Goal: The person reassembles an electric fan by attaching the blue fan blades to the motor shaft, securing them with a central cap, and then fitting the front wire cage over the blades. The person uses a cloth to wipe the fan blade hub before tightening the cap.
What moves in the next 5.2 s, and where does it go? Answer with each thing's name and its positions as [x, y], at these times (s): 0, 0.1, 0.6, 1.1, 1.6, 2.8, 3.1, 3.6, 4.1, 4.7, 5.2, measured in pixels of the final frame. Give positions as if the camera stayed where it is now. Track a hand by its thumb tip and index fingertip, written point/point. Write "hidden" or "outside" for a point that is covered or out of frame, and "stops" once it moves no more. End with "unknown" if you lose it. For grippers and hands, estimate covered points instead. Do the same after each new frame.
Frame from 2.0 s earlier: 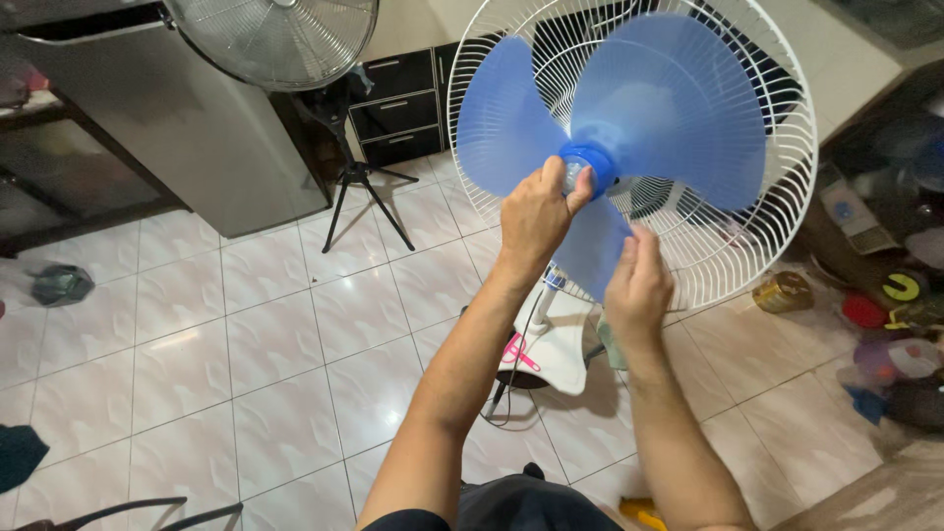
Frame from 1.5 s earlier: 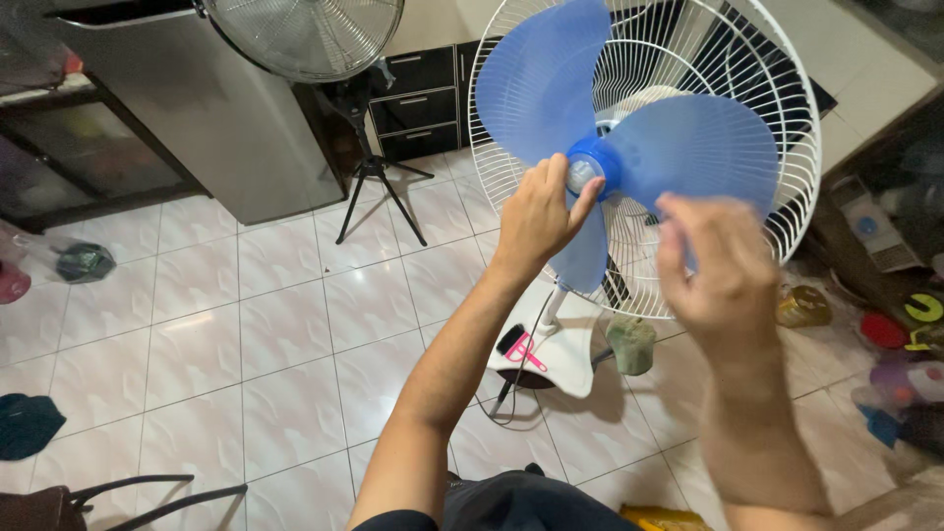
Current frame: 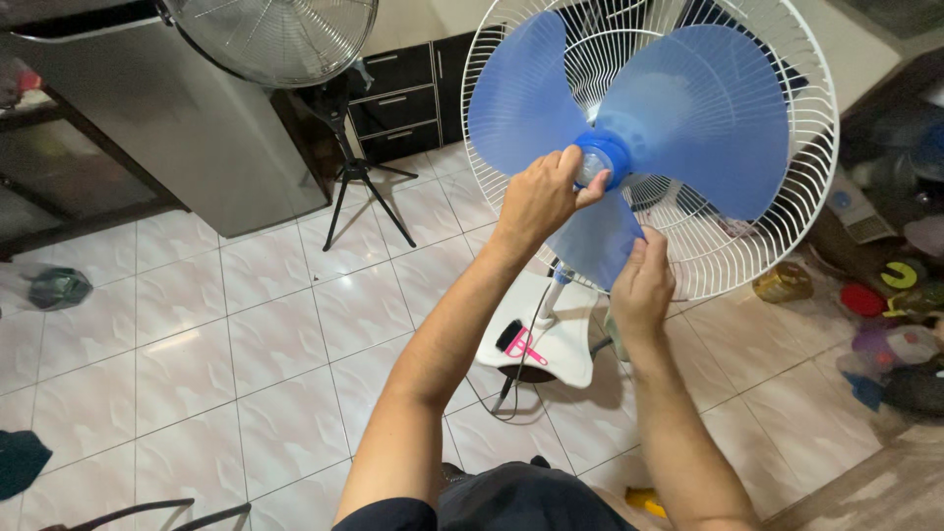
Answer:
blue three-blade fan propeller: [611, 139] [611, 134] [630, 136] [638, 139] [634, 137] [628, 142] [623, 150] [623, 150] [637, 133] [599, 115] [595, 132]
blue central fan cap: [597, 162] [596, 160] [616, 163] [628, 159] [621, 156] [610, 166] [607, 167] [596, 176] [619, 154] [620, 160] [595, 153]
white stand fan with rear wire cage: [631, 165] [631, 165] [631, 165] [631, 165] [631, 165] [631, 165] [631, 165] [631, 165] [642, 130] [613, 113] [610, 135]
left hand: [609, 175]/[570, 167] [607, 173]/[571, 166] [575, 170]/[575, 139] [648, 166]/[605, 161] [631, 170]/[601, 156] [617, 175]/[582, 183] [516, 143]/[491, 119] [521, 84]/[496, 34] [526, 76]/[556, 43] [504, 74]/[527, 40] [507, 77]/[536, 43]
right hand: [637, 237]/[638, 223] [638, 246]/[644, 224] [750, 190]/[750, 170] [690, 215]/[718, 180] [641, 234]/[657, 195] [674, 222]/[682, 200] [593, 238]/[605, 225] [578, 190]/[618, 190] [599, 171]/[632, 182] [619, 171]/[626, 198] [584, 170]/[617, 183]

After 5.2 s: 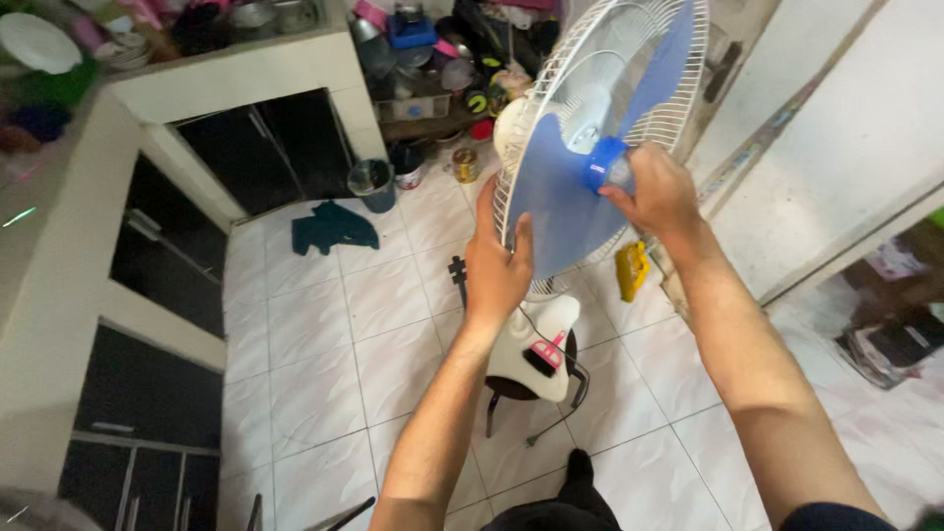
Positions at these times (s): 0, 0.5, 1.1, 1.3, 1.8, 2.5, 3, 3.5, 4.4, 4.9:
left hand: [526, 217]/[495, 176] [511, 223]/[492, 175] [499, 215]/[484, 167] [501, 211]/[485, 172] [512, 209]/[487, 169] [508, 218]/[486, 174] [509, 218]/[489, 168] [557, 244]/[517, 220] [533, 242]/[540, 222] [532, 211]/[541, 167]
right hand: [601, 189]/[632, 163] [621, 158]/[624, 171] [606, 186]/[626, 174] [614, 180]/[629, 166] [610, 175]/[623, 180] [610, 165]/[620, 172] [610, 157]/[618, 168] [623, 153]/[615, 170] [599, 160]/[610, 173] [599, 171]/[614, 177]

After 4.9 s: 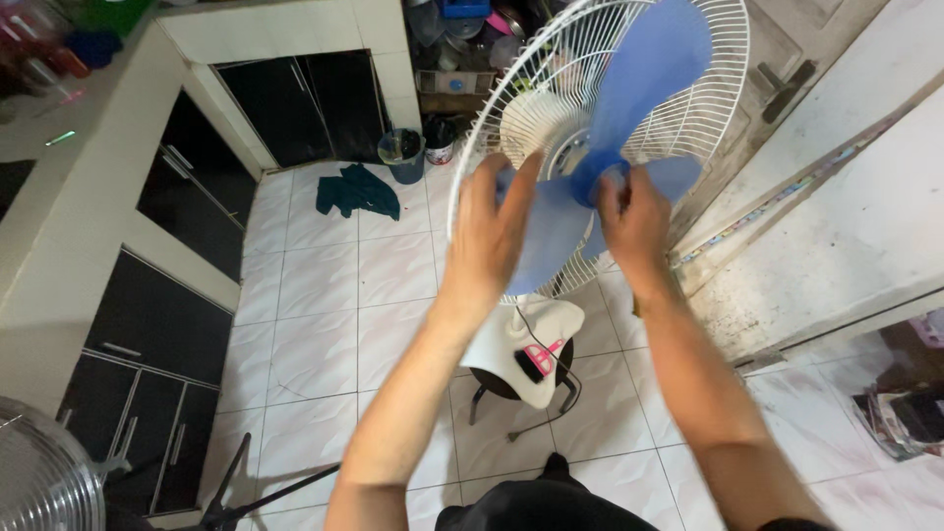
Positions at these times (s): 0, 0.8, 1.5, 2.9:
blue three-blade fan propeller: [593, 168] [585, 178] [605, 156] [620, 153]
blue central fan cap: [606, 181] [591, 195] [597, 178] [597, 173]
left hand: [519, 211]/[532, 168] [475, 245]/[472, 217] [639, 181]/[604, 179] [636, 178]/[612, 189]
right hand: [603, 179]/[619, 187] [716, 149]/[746, 106] [767, 185]/[767, 166] [736, 161]/[741, 126]

